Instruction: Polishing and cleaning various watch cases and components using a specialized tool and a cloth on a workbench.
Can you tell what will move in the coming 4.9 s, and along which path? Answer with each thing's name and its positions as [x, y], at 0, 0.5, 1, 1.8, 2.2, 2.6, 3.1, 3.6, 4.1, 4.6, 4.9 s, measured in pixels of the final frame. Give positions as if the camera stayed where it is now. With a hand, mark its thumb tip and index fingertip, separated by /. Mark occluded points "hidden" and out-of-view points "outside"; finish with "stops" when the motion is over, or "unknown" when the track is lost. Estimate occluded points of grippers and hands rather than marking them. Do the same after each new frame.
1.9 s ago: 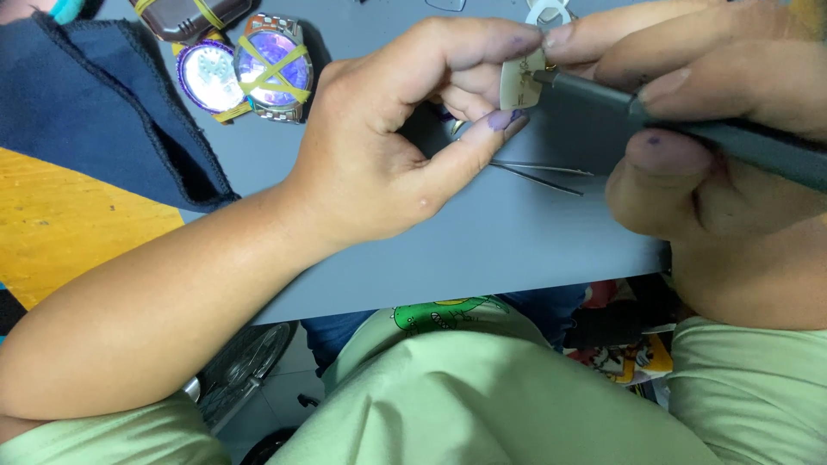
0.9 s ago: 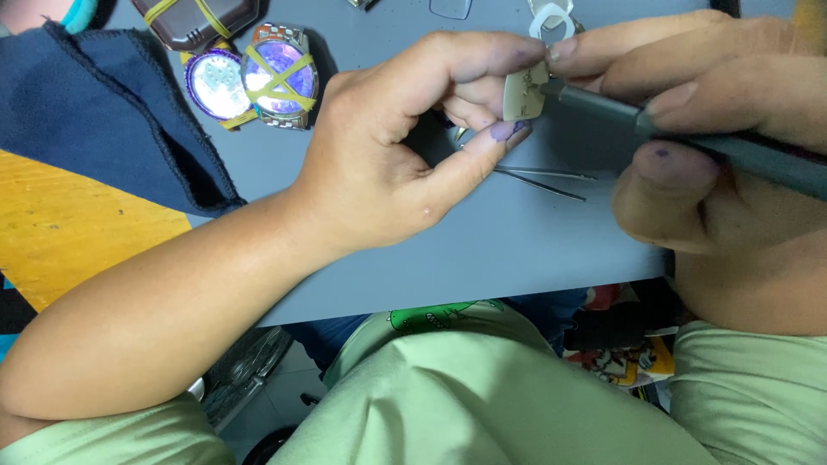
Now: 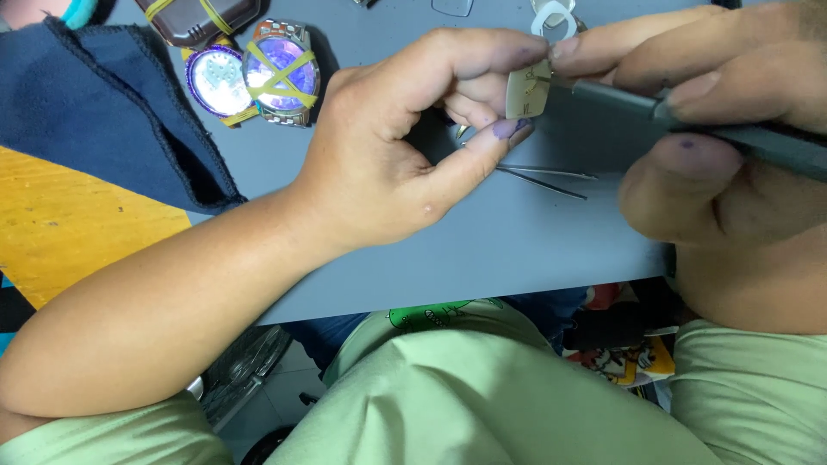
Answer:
dark grey pen-shaped precision tool: [717, 129] [716, 133] [723, 150] [739, 143] [738, 142] [728, 147] [723, 134] [721, 138] [714, 143] [715, 134] [723, 138]
left hand: [511, 113]/[529, 48] [515, 116]/[534, 52] [523, 121]/[532, 54] stops
right hand: [672, 129]/[693, 103] [682, 127]/[693, 114] [656, 157]/[669, 108] [664, 142]/[682, 105] [661, 150]/[685, 112] [655, 152]/[672, 111] [671, 132]/[688, 110] [674, 149]/[688, 118] [649, 152]/[654, 120] [668, 142]/[679, 106] [678, 155]/[681, 121]

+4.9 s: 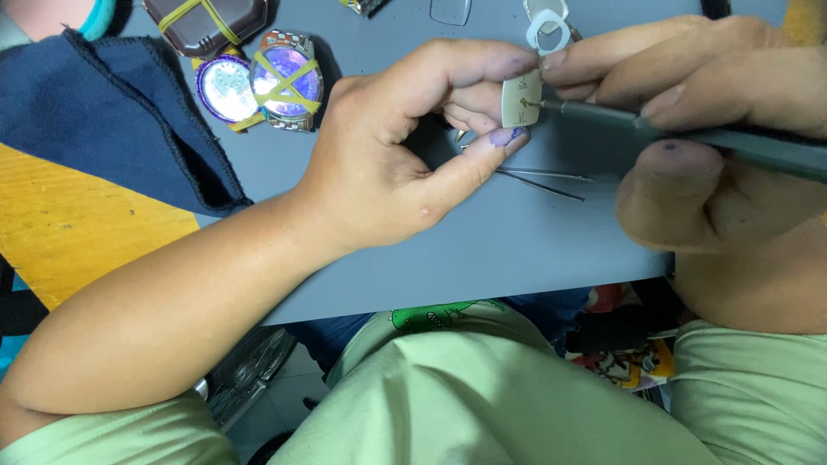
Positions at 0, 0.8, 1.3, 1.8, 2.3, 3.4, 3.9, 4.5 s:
dark grey pen-shaped precision tool: [704, 138] [691, 147] [699, 138] [686, 140] [699, 135] [682, 135] [691, 135] [682, 133]
right hand: [662, 155]/[666, 122] [633, 152]/[645, 115] [658, 149]/[669, 119] [640, 142]/[650, 121] [650, 139]/[663, 110] [638, 136]/[649, 107] [652, 148]/[661, 117] [637, 143]/[648, 105]

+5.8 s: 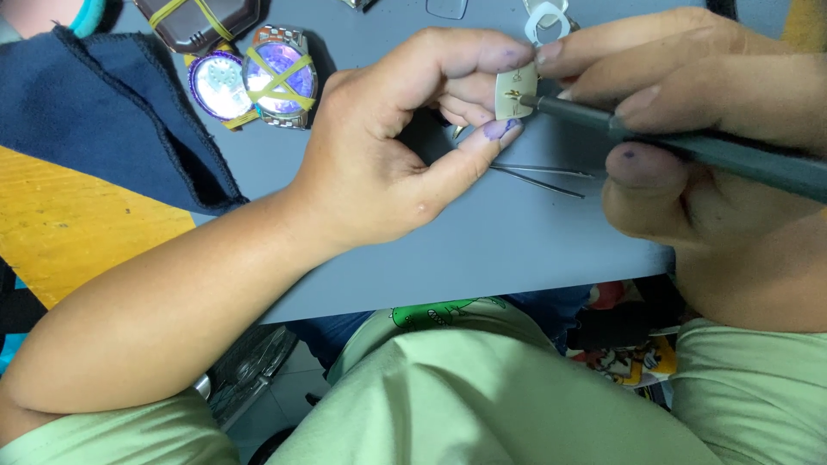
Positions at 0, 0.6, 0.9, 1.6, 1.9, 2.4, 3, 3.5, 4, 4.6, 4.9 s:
dark grey pen-shaped precision tool: [685, 145] [693, 130] [696, 125] [707, 124] [704, 124] [700, 131] [691, 136] [699, 125] [701, 123] [689, 138] [691, 136]
right hand: [628, 150]/[638, 106] [637, 131]/[655, 97] [647, 132]/[661, 96] [653, 128]/[675, 94] [644, 126]/[664, 97] [649, 134]/[665, 102] [645, 147]/[655, 110] [651, 129]/[666, 97] [657, 127]/[669, 97] [646, 148]/[659, 113] [650, 141]/[656, 112]

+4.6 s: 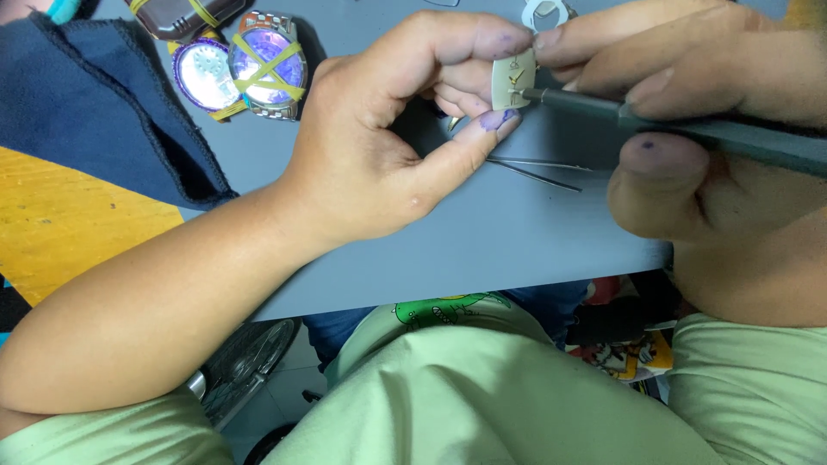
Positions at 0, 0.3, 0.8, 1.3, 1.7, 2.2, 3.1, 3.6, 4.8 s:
square cream watch dial: [513, 80] [514, 80] [510, 79] [484, 69] [461, 61] [457, 36] [463, 40] [495, 33] outside
dark grey pen-shaped precision tool: [691, 128] [694, 126] [717, 129] [688, 322] hidden outside outside stops
black-handled brush with pink bristles: hidden hidden hidden [733, 9] [733, 9] [733, 9] [733, 9] [727, 26] [580, 103]
left hand: [509, 114]/[514, 44] [508, 113]/[513, 44] [503, 111]/[507, 43] [483, 110]/[471, 28] [465, 102]/[443, 20] [456, 76]/outside [462, 92]/[444, 6] [488, 76]/outside [433, 49]/outside
right hand: [648, 138]/[662, 102] [653, 130]/[658, 101] [681, 146]/[691, 111] unknown

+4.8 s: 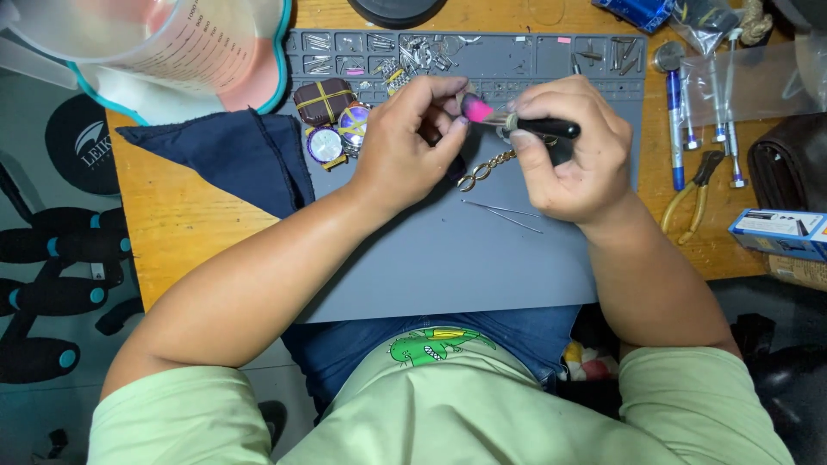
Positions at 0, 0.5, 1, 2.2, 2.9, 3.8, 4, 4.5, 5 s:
square cream watch dial: [465, 99] [466, 112] [473, 113] [478, 120] [479, 123] [473, 123] [476, 122] [481, 125] [467, 117]
black-handled brush with pink bristles: [519, 123] [540, 117] [550, 114] [544, 108] [552, 98] [529, 133] [581, 97] [563, 117] [569, 118]
left hand: [460, 122]/[464, 87] [467, 126]/[473, 93] [466, 126]/[477, 93] [475, 133]/[480, 101] [471, 138]/[480, 105] [471, 145]/[469, 115] [473, 143]/[470, 109] [478, 146]/[481, 109] [459, 132]/[478, 107]
right hand: [519, 126]/[526, 110] [539, 125]/[551, 104] [546, 122]/[559, 99] [538, 113]/[554, 90] [545, 94]/[558, 82] [516, 131]/[536, 116] [577, 87]/[588, 80] [557, 113]/[566, 98] [567, 122]/[583, 101]

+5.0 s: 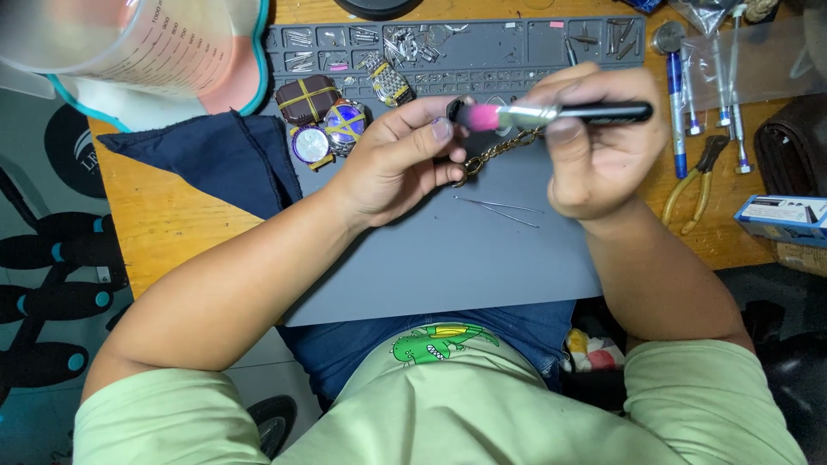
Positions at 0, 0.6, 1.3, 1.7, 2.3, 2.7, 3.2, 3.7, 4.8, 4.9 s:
square cream watch dial: [455, 114] [452, 107] [459, 106] [458, 104] [471, 125] [465, 117] stops
black-handled brush with pink bristles: [556, 115] [560, 123] [562, 111] [565, 109] [583, 99] [581, 116] [546, 124] [592, 110] [605, 101] [569, 104]
left hand: [447, 130]/[467, 103] [440, 129]/[466, 101] [448, 130]/[470, 104] [450, 132]/[466, 96] [469, 147]/[462, 109] [461, 137]/[454, 100] [455, 134]/[456, 102] [455, 139]/[458, 103] stops
right hand: [554, 118]/[572, 95] [558, 126]/[579, 107] [555, 110]/[572, 93] [563, 110]/[580, 93] [587, 97]/[600, 81] [579, 115]/[596, 95] [538, 120]/[558, 106] [588, 100]/[604, 85] [592, 87]/[599, 62] [554, 93]/[559, 86]

